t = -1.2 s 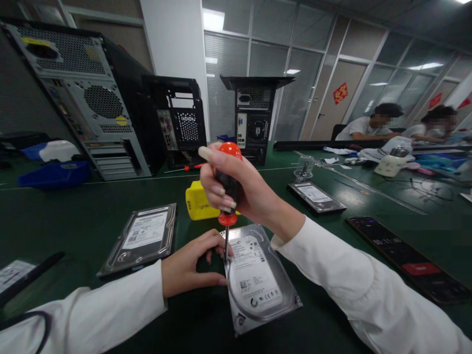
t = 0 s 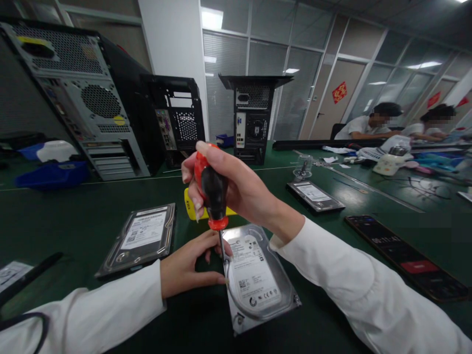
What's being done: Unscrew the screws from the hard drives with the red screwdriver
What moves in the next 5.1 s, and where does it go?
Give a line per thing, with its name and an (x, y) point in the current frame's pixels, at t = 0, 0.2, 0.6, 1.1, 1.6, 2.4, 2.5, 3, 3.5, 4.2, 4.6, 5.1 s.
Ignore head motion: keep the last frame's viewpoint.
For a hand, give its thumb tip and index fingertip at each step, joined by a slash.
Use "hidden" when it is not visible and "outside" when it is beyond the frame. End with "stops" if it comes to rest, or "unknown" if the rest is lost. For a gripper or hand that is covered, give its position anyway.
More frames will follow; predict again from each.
red and black screwdriver: (216, 205) (223, 204) (207, 206) (220, 202) (216, 205) (229, 204) (231, 204) (234, 204) (229, 202) (222, 201) (229, 202) (224, 204)
left hand: (227, 280)/(231, 256) (229, 279)/(231, 257) (228, 279)/(231, 256) (228, 280)/(232, 257) (230, 262)/(222, 253) (231, 267)/(231, 252) (231, 267)/(231, 251) (229, 267)/(231, 252) (230, 271)/(232, 254) stops
right hand: (205, 151)/(190, 174) (196, 168)/(204, 171) (206, 148)/(171, 153) (193, 165)/(196, 163) (204, 148)/(186, 169) (218, 136)/(198, 167) (213, 143)/(204, 162) (230, 131)/(212, 170) (224, 132)/(211, 169) (224, 138)/(188, 145) (209, 149)/(211, 154) (221, 134)/(187, 157)

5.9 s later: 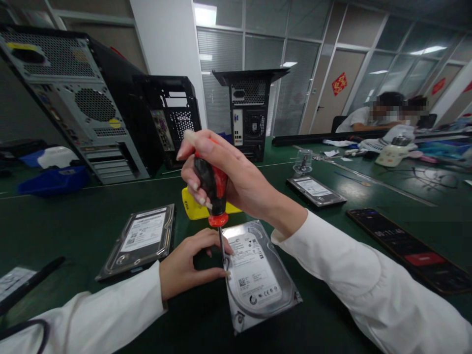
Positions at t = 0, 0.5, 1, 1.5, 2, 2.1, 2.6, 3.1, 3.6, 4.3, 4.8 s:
right hand: (201, 135)/(188, 158) (208, 136)/(189, 164) (200, 147)/(200, 154) (210, 129)/(194, 156) (210, 134)/(198, 159) (208, 136)/(198, 158) (199, 141)/(206, 159) (217, 123)/(198, 160) (211, 130)/(189, 163) (204, 141)/(192, 158) (209, 134)/(184, 160)

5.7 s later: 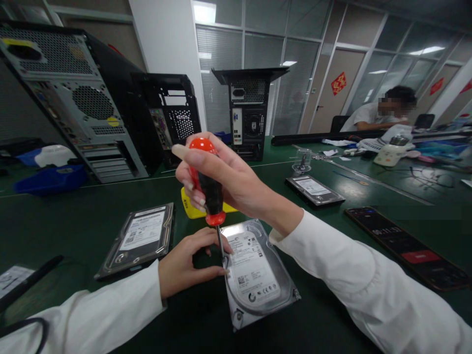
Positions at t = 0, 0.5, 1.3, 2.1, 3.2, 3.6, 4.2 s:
red and black screwdriver: (213, 202) (210, 202) (207, 200) (191, 213) (279, 135) (294, 194) (272, 207)
left hand: (227, 271)/(230, 254) (227, 271)/(230, 255) (226, 289)/(232, 257) (226, 288)/(232, 255) (225, 273)/(233, 251) (223, 279)/(231, 251) (222, 260)/(227, 247)
right hand: (187, 154)/(185, 153) (198, 137)/(177, 158) (209, 134)/(184, 161) (187, 141)/(148, 159) (302, 62)/(288, 66) (269, 168)/(271, 170) (257, 204)/(265, 199)

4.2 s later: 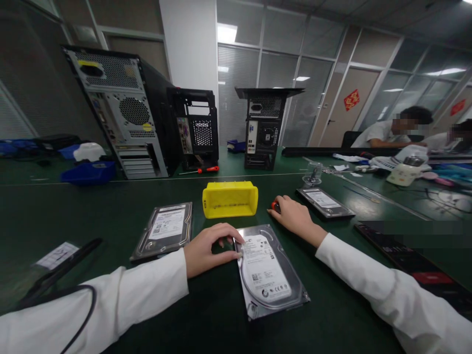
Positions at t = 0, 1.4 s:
right hand: (270, 210)/(277, 206) (250, 213)/(251, 206)

